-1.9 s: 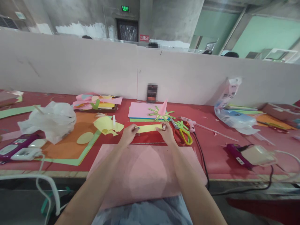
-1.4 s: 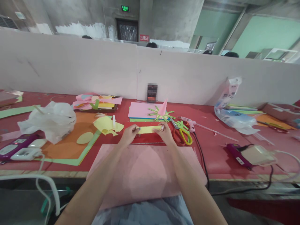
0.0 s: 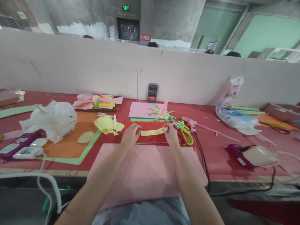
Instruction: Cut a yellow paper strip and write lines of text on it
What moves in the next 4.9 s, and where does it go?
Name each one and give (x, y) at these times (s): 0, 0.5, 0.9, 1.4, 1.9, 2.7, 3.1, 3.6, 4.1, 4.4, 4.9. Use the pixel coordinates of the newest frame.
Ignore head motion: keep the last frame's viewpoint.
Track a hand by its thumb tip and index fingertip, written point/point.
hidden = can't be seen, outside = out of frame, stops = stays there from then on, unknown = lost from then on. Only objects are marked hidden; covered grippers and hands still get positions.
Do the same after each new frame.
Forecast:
pale pink marker pen: (166, 129) (166, 129) (166, 129) (167, 126) (160, 127) (159, 125) (159, 126) (157, 124) (157, 125) (155, 126) (155, 128)
left hand: (141, 130)/(143, 129) (156, 142)/(153, 134) (157, 144)/(156, 137) (157, 145)/(155, 137) (150, 138)/(150, 140) (157, 144)/(154, 138) (153, 141)/(151, 135) (151, 143)/(149, 136) (144, 140)/(138, 132) (155, 146)/(153, 138) (151, 145)/(148, 137)
right hand: (164, 129)/(164, 127) (164, 130)/(163, 128) (164, 129)/(163, 127) (165, 121)/(158, 122) (164, 121)/(158, 123) (163, 121)/(157, 123) (163, 121)/(157, 123) (152, 120)/(149, 125) (153, 121)/(149, 123) (150, 123)/(148, 124) (148, 125)/(146, 129)

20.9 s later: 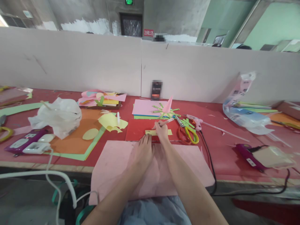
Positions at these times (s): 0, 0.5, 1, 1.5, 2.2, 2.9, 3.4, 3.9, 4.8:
pale pink marker pen: (165, 122) (165, 122) (164, 123) (163, 125) (161, 123) stops
left hand: (152, 145)/(151, 137) (157, 146)/(159, 143) (154, 145)/(156, 139) (152, 145)/(152, 139) stops
right hand: (156, 123)/(156, 127) (156, 122)/(157, 127) (155, 122)/(156, 127) (153, 122)/(155, 129) (150, 122)/(153, 129) (150, 125)/(153, 130) stops

